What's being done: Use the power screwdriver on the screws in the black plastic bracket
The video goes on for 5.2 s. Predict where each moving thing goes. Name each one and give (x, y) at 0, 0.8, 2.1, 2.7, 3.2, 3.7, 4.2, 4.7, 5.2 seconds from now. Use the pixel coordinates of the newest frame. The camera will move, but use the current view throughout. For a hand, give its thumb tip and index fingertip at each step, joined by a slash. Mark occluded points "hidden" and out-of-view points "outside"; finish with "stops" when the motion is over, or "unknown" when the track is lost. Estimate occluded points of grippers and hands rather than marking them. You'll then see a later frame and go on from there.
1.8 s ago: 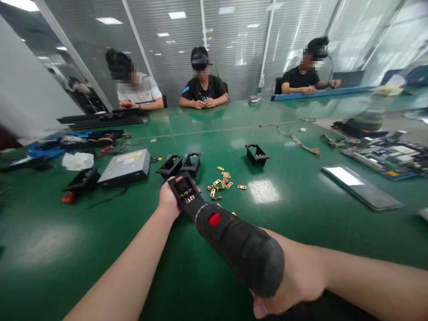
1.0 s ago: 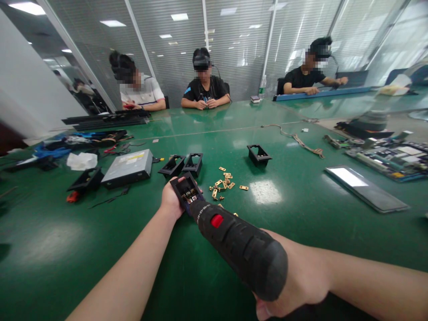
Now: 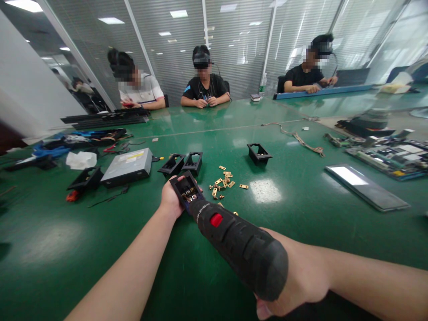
right hand: outside/(241, 282) outside/(227, 265) outside/(232, 271) outside/(237, 277) outside/(259, 293) outside/(261, 295) outside/(249, 287) outside/(257, 293) outside/(239, 282)

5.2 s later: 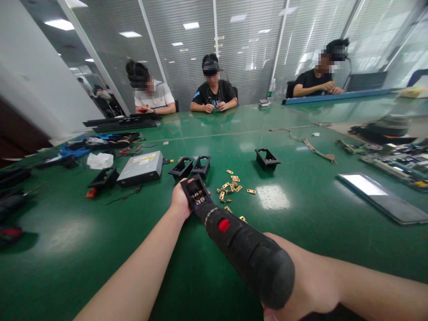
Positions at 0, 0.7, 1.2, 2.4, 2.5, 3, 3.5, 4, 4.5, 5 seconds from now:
black power screwdriver with red switch: (247, 251) (243, 251) (236, 250) (238, 255) stops
right hand: outside/(247, 283) outside/(243, 277) outside/(243, 273) outside/(236, 273) outside/(238, 274) outside/(230, 269) outside/(234, 277) outside/(235, 271) outside/(240, 279) outside/(235, 274)

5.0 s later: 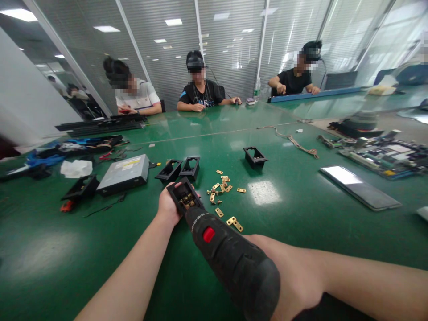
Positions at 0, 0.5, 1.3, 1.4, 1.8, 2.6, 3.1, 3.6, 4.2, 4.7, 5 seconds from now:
right hand: outside/(226, 281) outside/(223, 275) outside/(251, 299) outside/(261, 301) outside/(260, 298) outside/(233, 287) stops

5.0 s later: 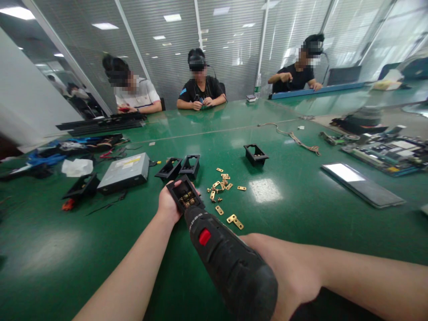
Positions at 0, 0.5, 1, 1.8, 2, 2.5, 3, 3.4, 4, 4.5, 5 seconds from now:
black power screwdriver with red switch: (228, 263) (228, 263) (229, 263) (234, 253) stops
right hand: outside/(230, 285) outside/(229, 286) outside/(230, 287) outside/(255, 294) outside/(255, 291) outside/(242, 285) outside/(243, 290) outside/(264, 299) outside/(251, 291) outside/(261, 294) outside/(255, 294)

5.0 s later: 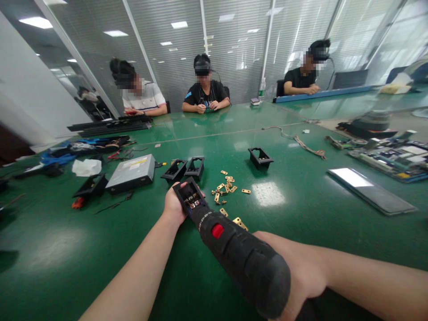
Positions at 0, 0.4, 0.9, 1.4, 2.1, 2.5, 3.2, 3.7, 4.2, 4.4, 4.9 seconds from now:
right hand: outside/(262, 297) outside/(264, 299) outside/(261, 298) outside/(259, 297) outside/(252, 295) outside/(264, 303) outside/(250, 292) outside/(258, 297) outside/(255, 298) outside/(253, 294) outside/(251, 295)

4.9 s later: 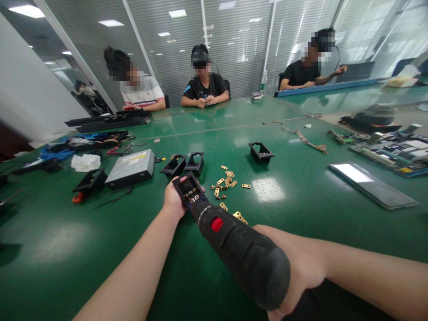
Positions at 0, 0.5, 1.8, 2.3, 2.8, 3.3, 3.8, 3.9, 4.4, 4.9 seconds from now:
right hand: outside/(249, 286) outside/(252, 284) outside/(252, 283) outside/(250, 284) outside/(258, 283) outside/(259, 285) outside/(258, 286) outside/(259, 285) outside/(251, 284) outside/(247, 286)

